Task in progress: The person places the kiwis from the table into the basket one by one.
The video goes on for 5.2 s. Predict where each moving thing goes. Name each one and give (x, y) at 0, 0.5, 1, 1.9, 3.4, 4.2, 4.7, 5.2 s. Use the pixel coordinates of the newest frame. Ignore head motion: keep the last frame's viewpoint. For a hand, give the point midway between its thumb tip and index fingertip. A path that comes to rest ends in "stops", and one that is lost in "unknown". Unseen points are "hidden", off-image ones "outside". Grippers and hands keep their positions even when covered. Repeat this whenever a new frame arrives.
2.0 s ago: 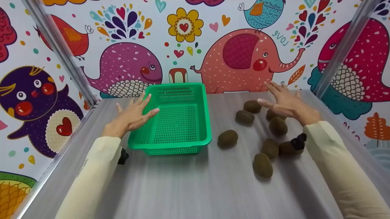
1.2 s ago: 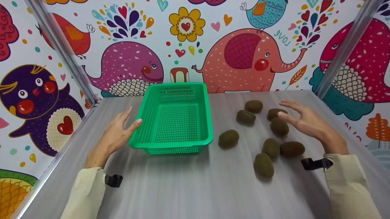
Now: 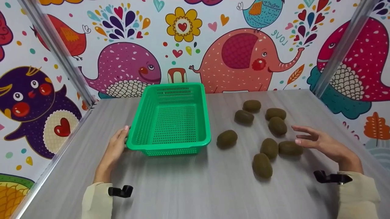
brown kiwi: (291, 148) (290, 148) (290, 148) (289, 133) (268, 114) (251, 106) (239, 103) (226, 99)
right hand: (294, 137) (291, 149) (289, 150) (292, 137) (268, 114) (255, 104) (242, 99) (229, 96)

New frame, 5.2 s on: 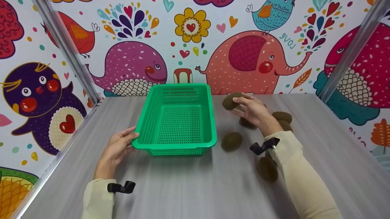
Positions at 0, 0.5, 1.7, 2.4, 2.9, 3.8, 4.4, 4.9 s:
brown kiwi: (233, 101) (218, 97) (192, 100) (192, 107) (189, 111) (196, 120) stops
right hand: (236, 98) (220, 94) (193, 98) (195, 105) (196, 106) (194, 93) (209, 95) (233, 104)

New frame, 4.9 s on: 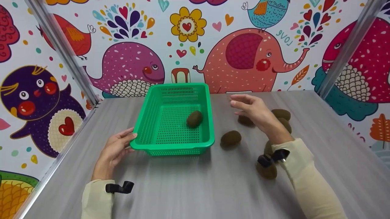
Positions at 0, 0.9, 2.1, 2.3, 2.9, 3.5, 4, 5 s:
right hand: (230, 102) (265, 104) (287, 110) (287, 112) (288, 119) (283, 124) stops

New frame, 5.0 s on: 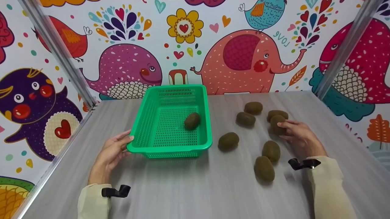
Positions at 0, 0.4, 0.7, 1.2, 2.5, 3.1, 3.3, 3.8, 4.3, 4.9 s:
brown kiwi: (278, 125) (278, 123) (276, 120) (274, 115) (255, 108) (243, 104) (241, 103) (233, 102) (225, 100) (213, 101)
right hand: (281, 125) (279, 123) (278, 119) (277, 113) (257, 104) (245, 100) (242, 99) (234, 98) (226, 97) (213, 98)

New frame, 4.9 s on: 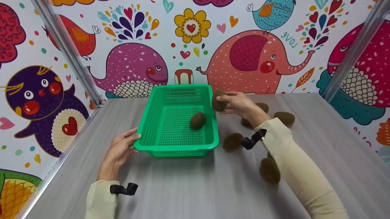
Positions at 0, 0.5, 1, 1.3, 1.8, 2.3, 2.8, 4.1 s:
brown kiwi: (219, 101) (205, 99) (198, 100) (195, 100) (191, 105) (189, 105) (169, 105) (169, 105)
right hand: (219, 98) (205, 98) (199, 97) (196, 98) (194, 102) (193, 104) (193, 102) (200, 96)

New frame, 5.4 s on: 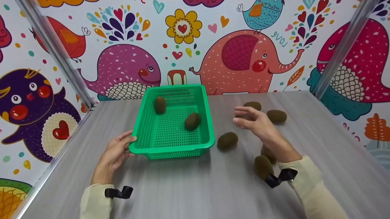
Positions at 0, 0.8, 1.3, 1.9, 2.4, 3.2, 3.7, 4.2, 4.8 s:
brown kiwi: (268, 153) (268, 153) (268, 153) (268, 153) (270, 151) (269, 150) (269, 150) (267, 142) (262, 134)
right hand: (234, 116) (259, 124) (270, 128) (272, 134) (269, 140) (265, 147) (266, 146) (264, 138) (261, 130)

